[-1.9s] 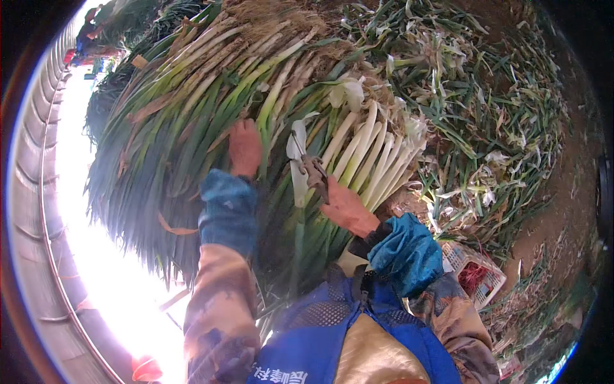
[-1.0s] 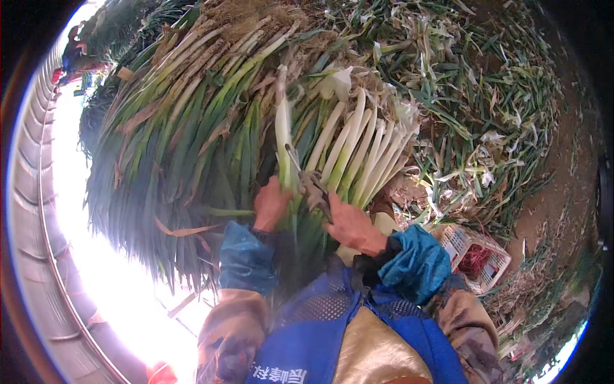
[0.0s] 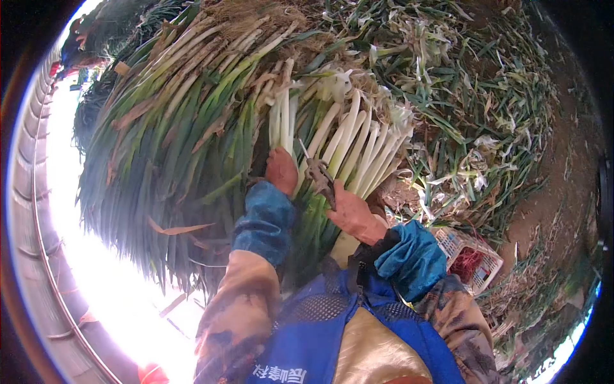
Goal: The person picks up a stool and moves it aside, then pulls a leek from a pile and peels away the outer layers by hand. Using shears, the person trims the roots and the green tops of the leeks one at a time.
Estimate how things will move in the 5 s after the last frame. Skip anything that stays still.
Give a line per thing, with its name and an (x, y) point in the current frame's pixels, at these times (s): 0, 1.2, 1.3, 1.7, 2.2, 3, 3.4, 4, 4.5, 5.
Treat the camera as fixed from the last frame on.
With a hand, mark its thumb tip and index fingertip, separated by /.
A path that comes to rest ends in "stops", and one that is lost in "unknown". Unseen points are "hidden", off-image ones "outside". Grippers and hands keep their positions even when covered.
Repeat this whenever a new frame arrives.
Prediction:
metal shears: (318, 173) (303, 230) (307, 222) (307, 203) (302, 153) (304, 166) (334, 170) (329, 174) (302, 184) (310, 200)
thick leek: (286, 154) (284, 186) (284, 186) (284, 186) (284, 186) hidden hidden hidden hidden hidden
long white-stemmed leek: hidden (270, 185) (272, 187) (277, 187) (282, 210) (293, 227) (300, 231) (315, 212) stops
leek with curved stem: hidden hidden hidden hidden hidden hidden hidden (247, 122) (265, 147) (284, 152)
left hand: (288, 159)/(281, 153) (274, 196)/(258, 165) (273, 198)/(257, 166) (278, 198)/(268, 175) (288, 230)/(282, 205) (299, 248)/(292, 220) (304, 246)/(295, 217) (252, 141)/(234, 125) (272, 176)/(261, 164) (290, 169)/(286, 158)
right hand: (328, 210)/(336, 185) (328, 262)/(329, 229) (329, 259)/(331, 226) (331, 241)/(333, 211) (318, 188)/(325, 167) (320, 199)/(326, 181) (343, 203)/(351, 185) (342, 208)/(349, 189) (318, 224)/(327, 200) (328, 234)/(332, 203)

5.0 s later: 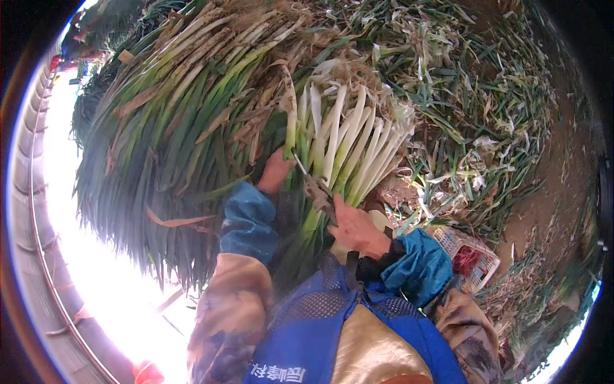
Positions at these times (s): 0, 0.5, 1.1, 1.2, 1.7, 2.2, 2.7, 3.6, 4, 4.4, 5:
metal shears: (317, 192) (315, 181) (313, 151) (315, 171) (351, 179) (365, 155) (338, 168) (329, 183) (299, 194) (305, 192) (326, 176)
leek with curved stem: (290, 144) (285, 184) (289, 196) (285, 192) (332, 183) (328, 182) (308, 183) hidden hidden hidden hidden
green and white leek: hidden hidden hidden hidden hidden hidden hidden (266, 161) (267, 155) (270, 148) (270, 148)
green and white leek: hidden hidden hidden hidden hidden hidden hidden (282, 154) (290, 142) stops
left hand: (295, 161)/(291, 150) (288, 207)/(285, 200) (288, 224)/(287, 215) (287, 219)/(287, 209) (327, 211)/(322, 192) (312, 192)/(308, 179) (238, 173)/(224, 154) (273, 204)/(265, 198) (258, 165)/(253, 163) (261, 144)/(257, 141) (267, 144)/(264, 141)
right hand: (334, 226)/(338, 196) (331, 215)/(337, 192) (326, 182)/(331, 168) (332, 201)/(336, 184) (360, 209)/(370, 187) (370, 187)/(379, 166) (344, 204)/(354, 179) (344, 215)/(348, 192) (317, 229)/(319, 199) (322, 224)/(325, 194) (336, 212)/(345, 185)

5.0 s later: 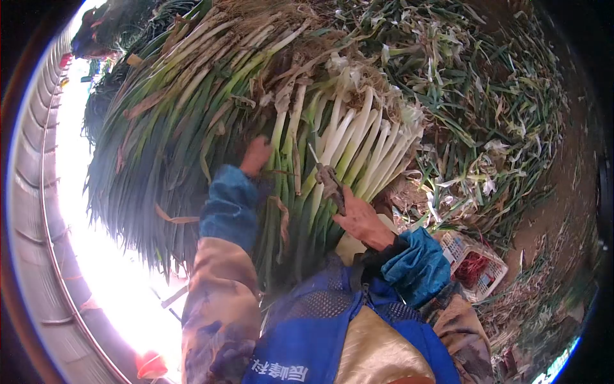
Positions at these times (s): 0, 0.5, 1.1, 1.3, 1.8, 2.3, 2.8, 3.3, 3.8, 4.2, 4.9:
metal shears: (327, 180) (301, 199) (307, 166) (304, 197) (292, 135) (316, 193) (319, 178) (308, 189) (319, 183) (332, 170) (330, 160)
green and white leek: (275, 144) (270, 158) (274, 191) (272, 193) (276, 210) (281, 156) (309, 211) stops
green and white leek: (290, 141) (290, 141) (290, 141) (290, 141) (290, 141) (290, 141) (290, 141) (286, 149) (282, 143) (299, 158) (305, 177)
left hand: (272, 146)/(269, 143) (275, 172)/(264, 167) (280, 217)/(270, 191) (283, 222)/(271, 200) (285, 235)/(275, 221) (288, 183)/(280, 168) (295, 185)/(291, 184) (280, 151)/(279, 153) (290, 148)/(280, 144) (304, 168)/(300, 163) (311, 185)/(309, 190)
right hand: (336, 215)/(346, 189) (317, 233)/(325, 210) (319, 201)/(326, 181) (321, 228)/(327, 206) (305, 163)/(313, 142) (338, 233)/(345, 204) (333, 211)/(339, 183) (325, 226)/(332, 200) (328, 220)/(338, 195) (343, 205)/(351, 188) (345, 191)/(351, 176)

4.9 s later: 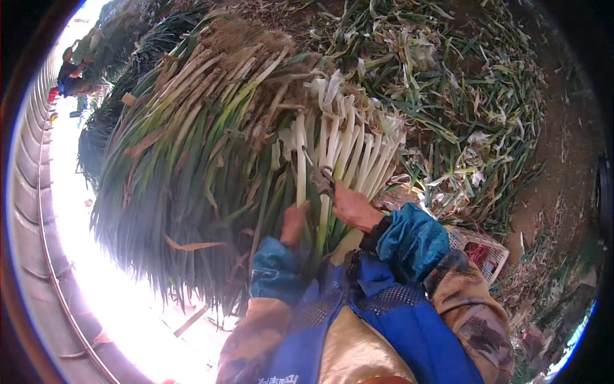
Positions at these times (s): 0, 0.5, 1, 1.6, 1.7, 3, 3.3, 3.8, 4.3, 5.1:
metal shears: (321, 179) (325, 195) (349, 147) (351, 150) (348, 147) (313, 177) (323, 171) (312, 163) (303, 168) (330, 178)
green and white leek: (323, 223) (323, 223) (325, 199) (315, 207) (311, 209) hidden hidden hidden hidden hidden
green and white leek: (301, 197) (301, 188) (317, 195) (315, 210) (312, 207) (303, 151) (303, 151) (303, 151) hidden hidden
slender leek: hidden hidden hidden hidden hidden (268, 139) (283, 123) (276, 169) (286, 218) (300, 196)
left hand: (307, 203)/(306, 208) (310, 197)/(301, 195) (331, 216)/(311, 202) (321, 234)/(308, 222) (316, 230)/(303, 219) (263, 177)/(258, 166) (287, 135)/(281, 133) (279, 181)/(272, 175) (291, 232)/(288, 223) (299, 216)/(294, 210)
right hand: (338, 204)/(342, 191) (338, 224)/(345, 205) (357, 172)/(365, 160) (353, 181)/(361, 166) (353, 178)/(362, 162) (328, 202)/(331, 186) (337, 202)/(341, 178) (326, 194)/(332, 175) (321, 191)/(322, 178) (341, 209)/(346, 190)

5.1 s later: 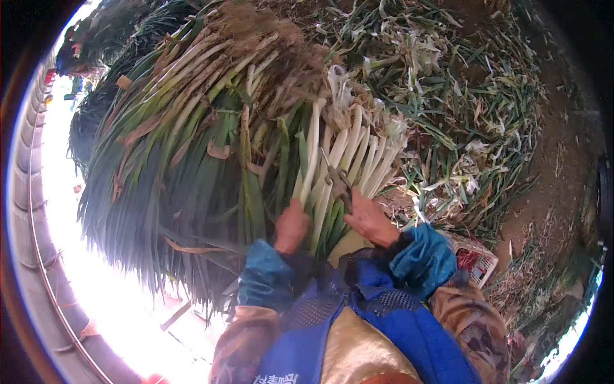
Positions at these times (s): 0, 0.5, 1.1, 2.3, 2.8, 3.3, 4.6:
metal shears: (338, 180) (335, 178) (290, 205) (290, 193) (294, 164) (333, 176) (288, 190)
slender leek: (303, 197) (299, 235) hidden hidden hidden hidden hidden
leek with long pale stem: (246, 168) (246, 168) (254, 165) (277, 207) (278, 209) (291, 215) hidden
left hand: (301, 217)/(297, 211) (269, 191)/(262, 187) (267, 182)/(259, 177) (289, 237)/(279, 221) (290, 238)/(278, 218) (298, 251)/(287, 229) (275, 269)/(260, 249)
right hand: (347, 213)/(354, 195) (347, 206)/(352, 188) (315, 236)/(315, 207) (313, 220)/(314, 193) (309, 194)/(314, 171) (342, 209)/(348, 188) (310, 219)/(311, 194)

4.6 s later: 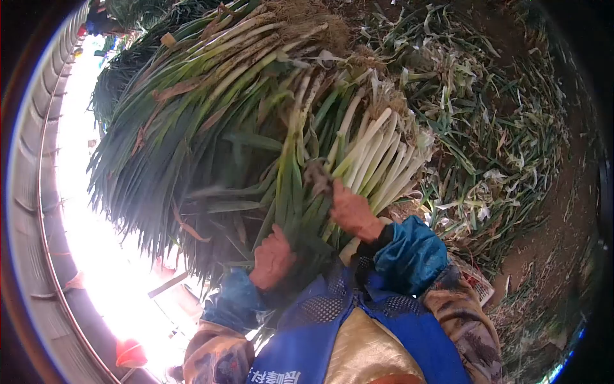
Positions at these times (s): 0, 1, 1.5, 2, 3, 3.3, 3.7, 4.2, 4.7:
metal shears: (318, 176) (307, 190) (307, 174) (306, 156) (311, 156) (320, 162) (313, 170) (319, 177) (343, 176)
thin leek: (286, 154) (282, 157) (275, 185) (280, 204) (320, 204) stops
thick green and white leek: (298, 139) (295, 126) (295, 126) (295, 126) (295, 126) (292, 125) (288, 131) (294, 168) (307, 186)
left hand: (289, 252)/(277, 229) (275, 171)/(271, 170) (275, 204)/(271, 198) (283, 220)/(280, 213) (293, 211)/(293, 202) (293, 149)/(285, 145) (292, 155)/(282, 152) (294, 193)/(284, 176) (308, 211)/(296, 192)
right hand: (334, 208)/(339, 184) (325, 222)/(330, 200) (324, 204)/(327, 183) (321, 188)/(327, 164) (329, 188)/(334, 166) (332, 197)/(340, 172) (326, 202)/(333, 178) (331, 212)/(341, 190) (349, 211)/(360, 190)

